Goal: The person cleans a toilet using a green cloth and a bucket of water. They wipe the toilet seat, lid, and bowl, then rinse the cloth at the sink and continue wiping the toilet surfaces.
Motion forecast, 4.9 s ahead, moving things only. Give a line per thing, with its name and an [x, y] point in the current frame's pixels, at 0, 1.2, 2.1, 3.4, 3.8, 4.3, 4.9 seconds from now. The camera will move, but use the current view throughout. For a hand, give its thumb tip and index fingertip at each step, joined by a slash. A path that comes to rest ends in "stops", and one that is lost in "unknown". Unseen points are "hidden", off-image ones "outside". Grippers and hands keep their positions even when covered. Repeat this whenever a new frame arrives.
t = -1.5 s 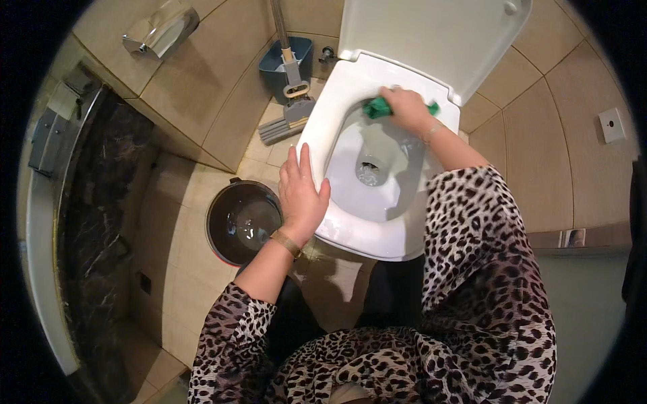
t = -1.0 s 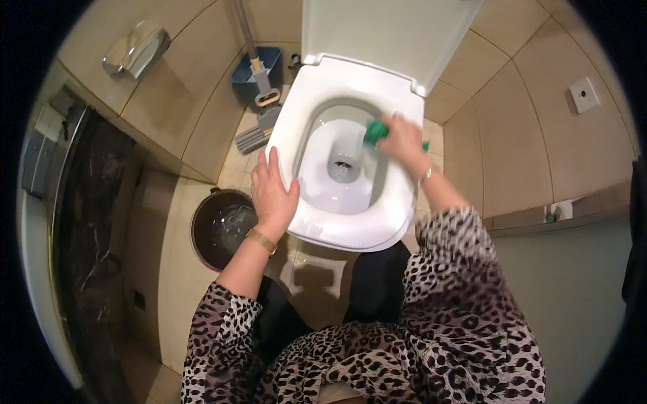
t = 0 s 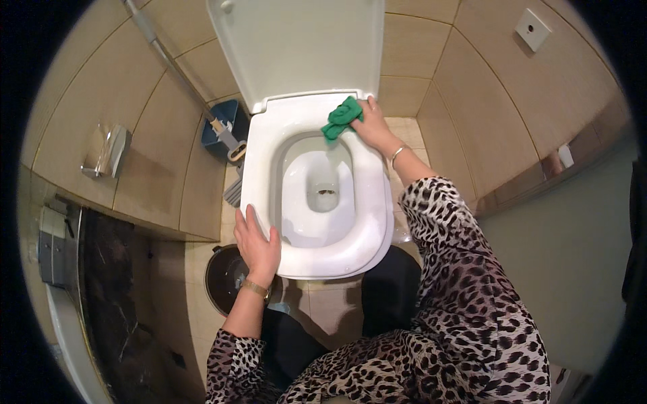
green cloth: [343, 118] [290, 121] [272, 237] [281, 262] [356, 232] [361, 141] [351, 122]
left hand: [271, 229]/[248, 207] [261, 221]/[233, 210] [253, 220]/[239, 211] [258, 230]/[232, 236] [294, 245]/[270, 230] [325, 240]/[315, 247] [327, 240]/[315, 250]
right hand: [351, 120]/[356, 101] [283, 136]/[283, 114] [273, 254]/[265, 229] [293, 276]/[269, 251] [369, 240]/[344, 224] [365, 161]/[359, 138] [356, 137]/[357, 118]

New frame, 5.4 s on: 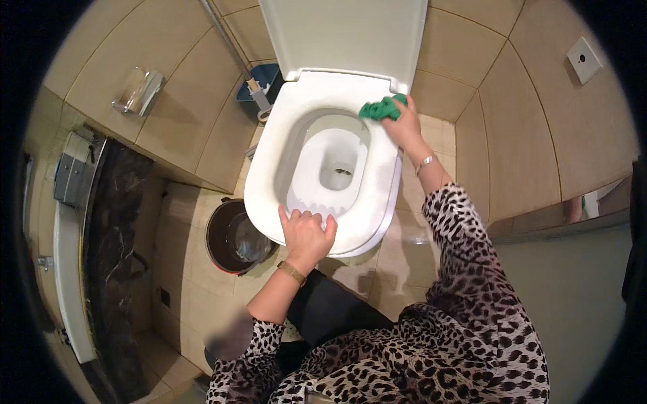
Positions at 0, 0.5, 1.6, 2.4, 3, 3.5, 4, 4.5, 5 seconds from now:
green cloth: [383, 109] [369, 104] [269, 132] [273, 233] [241, 244] [271, 253] [236, 205] [251, 176] [251, 148]
left hand: [326, 220]/[314, 226] [327, 225]/[317, 230] [330, 223]/[318, 222] [283, 248]/[256, 223] [237, 240]/[234, 236] [268, 258]/[262, 252] [227, 198]/[236, 196] [275, 211]/[245, 198] [285, 215]/[255, 190]
right hand: [377, 124]/[385, 105] [362, 117]/[365, 92] [269, 153]/[260, 137] [281, 247]/[261, 227] [287, 247]/[278, 223] [290, 252]/[282, 224] [268, 231]/[266, 186] [262, 180]/[251, 164] [259, 148]/[258, 134]

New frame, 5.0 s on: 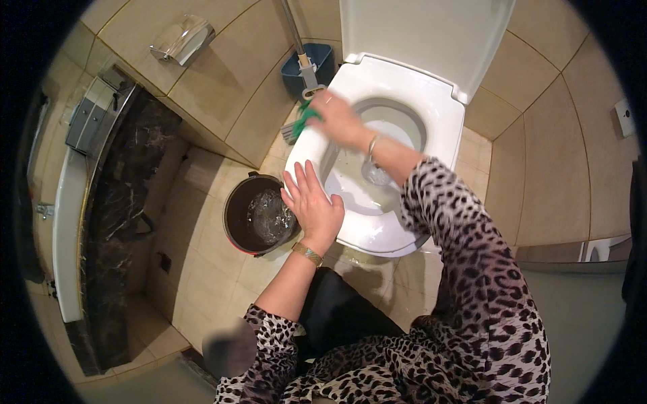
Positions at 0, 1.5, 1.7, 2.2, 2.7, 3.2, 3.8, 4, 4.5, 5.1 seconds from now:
green cloth: [305, 119] [348, 208] [359, 232] [424, 221] outside [462, 61] [377, 68] [429, 81] [394, 62] [367, 65]
white toilet seat: [375, 154] [375, 154] [375, 149] [377, 145] [418, 7] [424, 24] stops
left hand: [331, 196]/[305, 164] [320, 186]/[298, 161] [311, 182]/[288, 162] [278, 148]/[268, 134] [344, 190]/[325, 171] [353, 194]/[334, 176] unknown
right hand: [314, 121]/[316, 105] [343, 226]/[348, 205] [366, 248]/[364, 227] [426, 221]/[423, 213] [507, 7]/outside [468, 69]/[461, 53] [388, 76]/[381, 67] [437, 82]/[433, 70] [408, 62]/[407, 60] [381, 57]/[380, 52]

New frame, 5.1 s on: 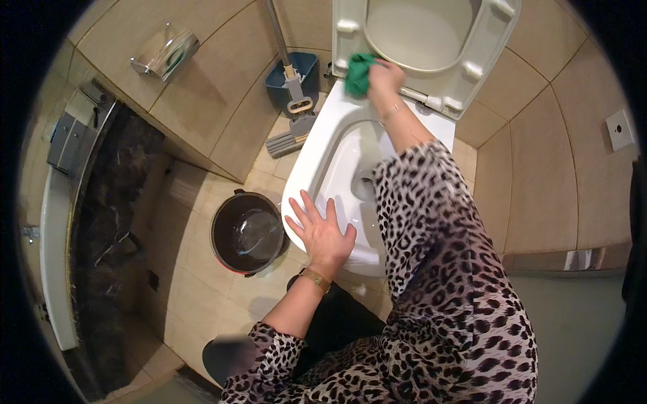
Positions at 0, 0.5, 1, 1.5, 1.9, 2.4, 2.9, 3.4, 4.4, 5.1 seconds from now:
green cloth: [360, 76] [362, 95] [331, 81] [408, 113] [443, 90] [448, 85] [423, 121] [420, 139] [417, 106] [354, 31]
right hand: [375, 67]/[375, 61] [377, 106]/[363, 88] [335, 89]/[329, 83] [416, 134]/[407, 124] [454, 96]/[448, 82] [460, 103]/[458, 89] [419, 137]/[425, 121] [425, 143]/[422, 130] [421, 117]/[428, 119] [365, 17]/[354, 9]

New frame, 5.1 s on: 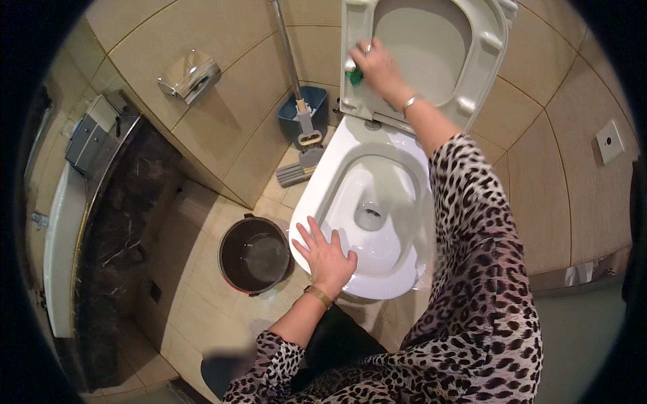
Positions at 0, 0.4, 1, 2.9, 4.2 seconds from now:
green cloth: [356, 73] [353, 18] outside [330, 137] [305, 207]
left hand: [352, 252]/[335, 233] [349, 255]/[333, 234] [351, 253]/[334, 233] [350, 251]/[329, 224] [332, 235]/[303, 216]
right hand: [366, 60]/[357, 52] [359, 30]/[353, 20] outside [345, 149]/[332, 138] [319, 225]/[306, 203]

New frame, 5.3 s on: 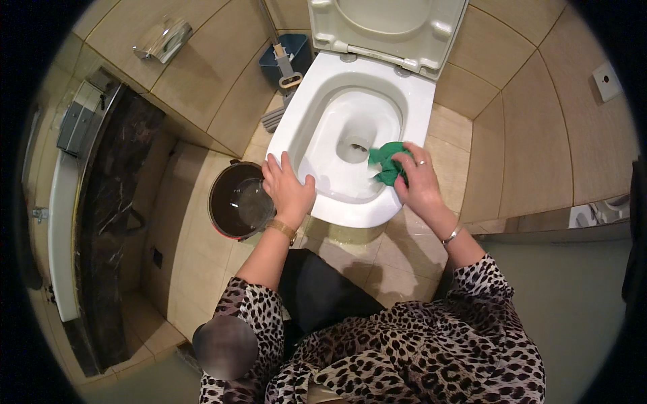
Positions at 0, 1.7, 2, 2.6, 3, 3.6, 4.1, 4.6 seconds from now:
green cloth: [389, 163] [339, 85] [359, 91] [386, 123] [330, 161] [234, 195] [258, 211] [266, 210]
left hand: [307, 178]/[284, 153] [316, 179]/[294, 154] [315, 180]/[293, 156] [320, 177]/[300, 154] [322, 173]/[296, 147] [233, 199]/[226, 190] [261, 233]/[268, 212] [272, 234]/[277, 210]
right hand: [397, 180]/[395, 165] [356, 77]/[350, 70] [376, 86]/[369, 80] [393, 121]/[392, 116] [326, 159]/[330, 151] [303, 207]/[291, 173] [303, 211]/[287, 176] [304, 212]/[287, 179]

